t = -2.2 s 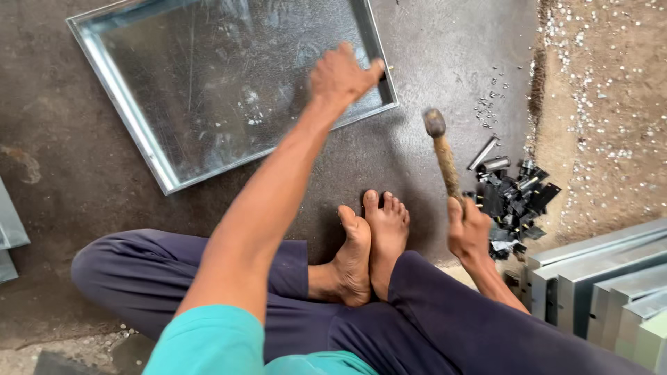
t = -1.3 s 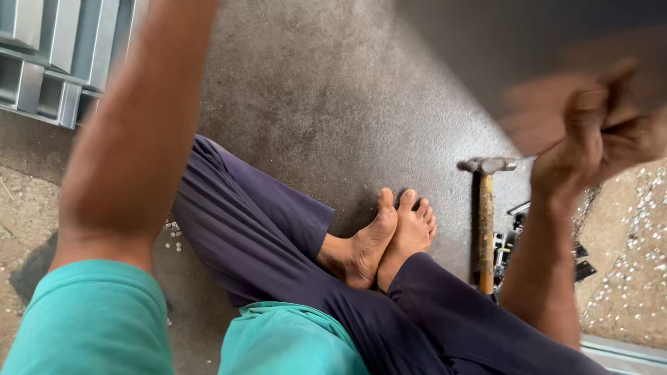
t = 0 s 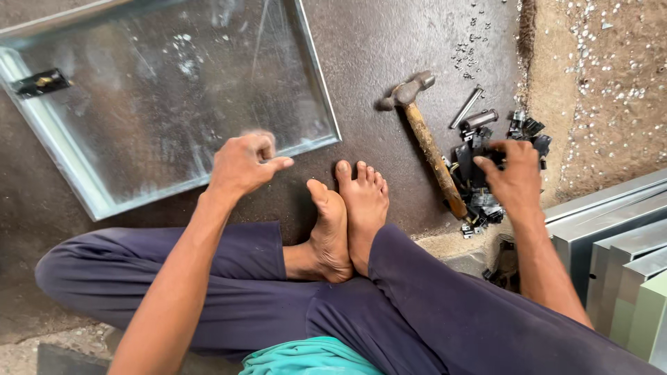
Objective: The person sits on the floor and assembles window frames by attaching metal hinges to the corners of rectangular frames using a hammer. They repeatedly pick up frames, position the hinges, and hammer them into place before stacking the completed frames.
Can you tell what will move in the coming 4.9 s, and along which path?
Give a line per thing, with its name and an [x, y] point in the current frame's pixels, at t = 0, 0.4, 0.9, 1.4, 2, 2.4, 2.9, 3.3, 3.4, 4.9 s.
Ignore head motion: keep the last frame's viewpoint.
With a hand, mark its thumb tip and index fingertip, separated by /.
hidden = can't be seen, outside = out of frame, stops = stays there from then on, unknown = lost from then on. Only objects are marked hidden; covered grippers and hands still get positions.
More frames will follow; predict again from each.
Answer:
silver sheet-metal tray frame: [167, 99] [167, 99] [194, 93] [201, 97] [193, 99] stops
wooden-handled hammer: [425, 141] [425, 141] [433, 132] [375, 62] [430, 155] [430, 155] [430, 155] [430, 155] [430, 155] [375, 79]
black hinge with brass pin: [494, 158] [474, 169] [273, 100] [273, 100] [261, 112] [262, 62] [298, 51] [296, 46] [298, 43] [301, 33]
left hand: [289, 164]/[263, 164] [375, 144]/[365, 145] [271, 26]/outside outside [256, 124]/[254, 104] [257, 69]/[255, 55] [294, 64]/[287, 52] [291, 61]/[283, 49] [293, 61]/[284, 48] [303, 47]/[294, 45]
right hand: [481, 165]/[494, 151] [465, 161]/[464, 148] [441, 162]/[453, 150] [395, 60]/[380, 93] [465, 89]/[469, 84] [486, 72]/[485, 73] [373, 56]/[384, 42] [318, 60]/[325, 58] [314, 67]/[325, 67] [383, 123]/[384, 139]

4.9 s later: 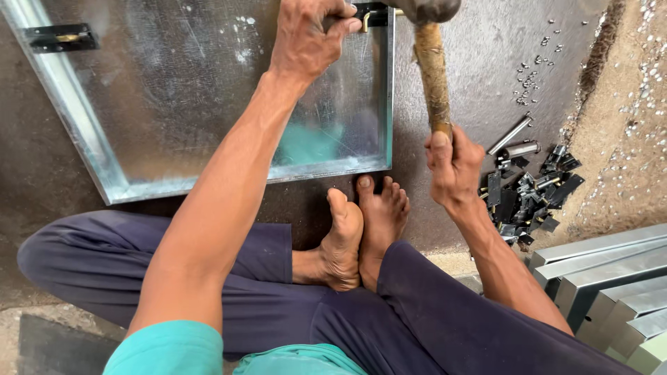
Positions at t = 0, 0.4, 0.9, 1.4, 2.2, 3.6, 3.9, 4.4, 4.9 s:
wooden-handled hammer: [435, 78] [421, 70] [628, 107] [614, 124] [592, 82] [602, 135] [500, 113] outside outside
black hinge with brass pin: [370, 16] [368, 19] [402, 12] stops
thin steel punch: [510, 134] [510, 134] [510, 134] [522, 109] outside hidden [537, 129] stops
thick steel cylindrical punch: [522, 149] [522, 149] [522, 149] [522, 149] [522, 149] [531, 135] outside outside outside
left hand: [359, 24]/[349, 19] [356, 24]/[342, 30] [383, 24]/[391, 15] [525, 116]/[517, 107] [390, 1]/outside [531, 146]/[521, 137] outside outside outside
right hand: [437, 135]/[428, 149] [427, 118]/[429, 142] [595, 165]/[557, 176] [584, 182]/[545, 200] [565, 168]/[531, 178] [562, 197]/[533, 212] [490, 181]/[479, 189] [560, 164]/[517, 167] [627, 164]/[586, 142]

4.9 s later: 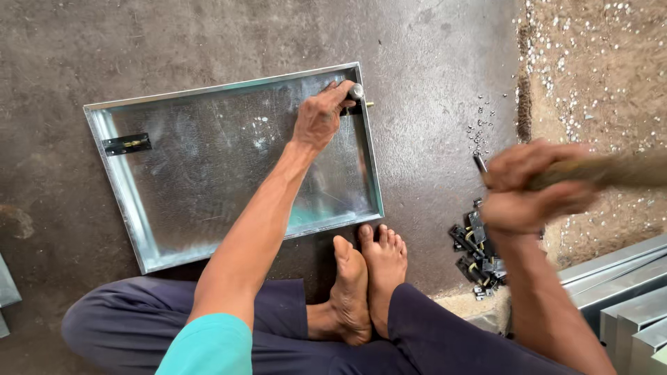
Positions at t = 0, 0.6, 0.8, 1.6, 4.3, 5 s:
wooden-handled hammer: [615, 170] [452, 217] [459, 214] [436, 212] [358, 142] [425, 117]
black hinge with brass pin: [353, 107] [360, 117] [358, 97] [340, 115] hidden hidden
thick steel cylindrical punch: [355, 93] [412, 184] stops
left hand: [347, 98]/[353, 85] [360, 117]/[350, 108] [358, 106]/[343, 96] [304, 233]/[290, 219] unknown
right hand: [538, 186]/[508, 175] [486, 225]/[491, 223] [488, 137]/[499, 126] [448, 228]/[446, 222] [381, 182]/[390, 201] [431, 178]/[424, 194]

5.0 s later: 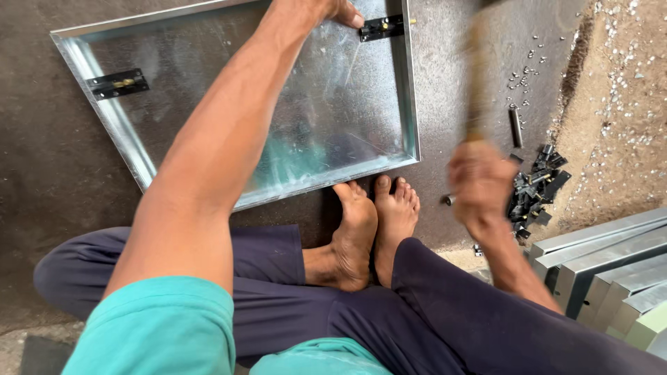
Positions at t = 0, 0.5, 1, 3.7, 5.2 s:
silver sheet-metal tray frame: hidden [257, 90] [244, 109] hidden hidden
wooden-handled hammer: [476, 78] [620, 116] [477, 135] outside outside
green-edged metal tray frame: [650, 331] hidden hidden hidden [563, 271]
black hinge with brass pin: hidden [390, 11] [375, 23] hidden hidden
right hand: [468, 153]/[452, 168] [508, 139]/[489, 150] [480, 178]/[476, 197] outside/[12, 303] [479, 328]/[506, 330]

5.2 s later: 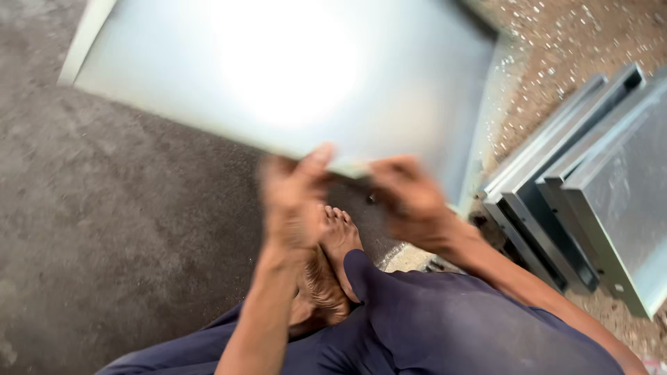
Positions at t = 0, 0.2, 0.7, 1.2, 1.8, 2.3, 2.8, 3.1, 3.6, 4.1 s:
wooden-handled hammer: [214, 201] [214, 201] [319, 152] [247, 170] [175, 226] [319, 176] [401, 196] [416, 202] stops
green-edged metal tray frame: [292, 73] [157, 152] [153, 175] [185, 175] [211, 166] [196, 184] [179, 188] [166, 192] stops
black hinge with brass pin: hidden hidden hidden hidden hidden hidden hidden [434, 137] [348, 176] [229, 201]
left hand: [315, 169]/[308, 150] [203, 209]/[202, 203] [231, 217]/[215, 214] [36, 213]/[26, 218] [33, 212]/[51, 223] [95, 190]/[98, 200] [278, 208]/[262, 209] [282, 204]/[267, 201] [341, 173]/[336, 158] [224, 207]/[216, 199]
right hand: [382, 192]/[370, 166] [282, 217]/[237, 204] [344, 176]/[353, 165] [253, 204]/[259, 196] [113, 251]/[121, 241] [275, 227]/[274, 196] [392, 208]/[392, 193] [426, 146]/[435, 130] [366, 165]/[367, 158] [357, 104]/[359, 103]

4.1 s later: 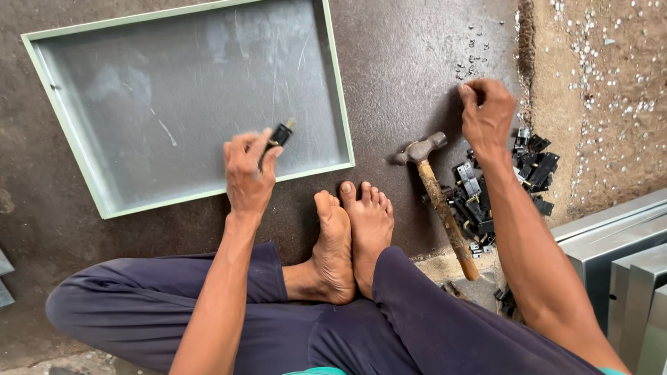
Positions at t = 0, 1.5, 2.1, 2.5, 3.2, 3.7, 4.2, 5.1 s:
wooden-handled hammer: [440, 203] [440, 203] [435, 204] [445, 183] [417, 103] [395, 68] [396, 67] [617, 163]
green-edged metal tray frame: [196, 104] [205, 101] [213, 110] [213, 110] [213, 110] [212, 107] stops
black hinge with brass pin: [278, 136] [323, 45] [331, 45] [332, 46] [334, 45] stops
thin steel punch: [475, 112] [475, 112] [475, 112] [475, 112] [475, 112] [475, 112] [475, 112] [446, 62]
left hand: [275, 145]/[270, 133] [314, 45]/[308, 34] [322, 48]/[316, 36] [320, 51]/[315, 41] [321, 45]/[312, 48] [326, 50]/[320, 42] [322, 48]/[317, 40] [431, 56]/[437, 48]
right hand: [464, 85]/[466, 84] [332, 56]/[342, 48] [400, 150]/[419, 127] [424, 189]/[434, 175] [389, 109]/[391, 130] [345, 71]/[364, 68] [342, 59]/[356, 60] [531, 135]/[516, 140]

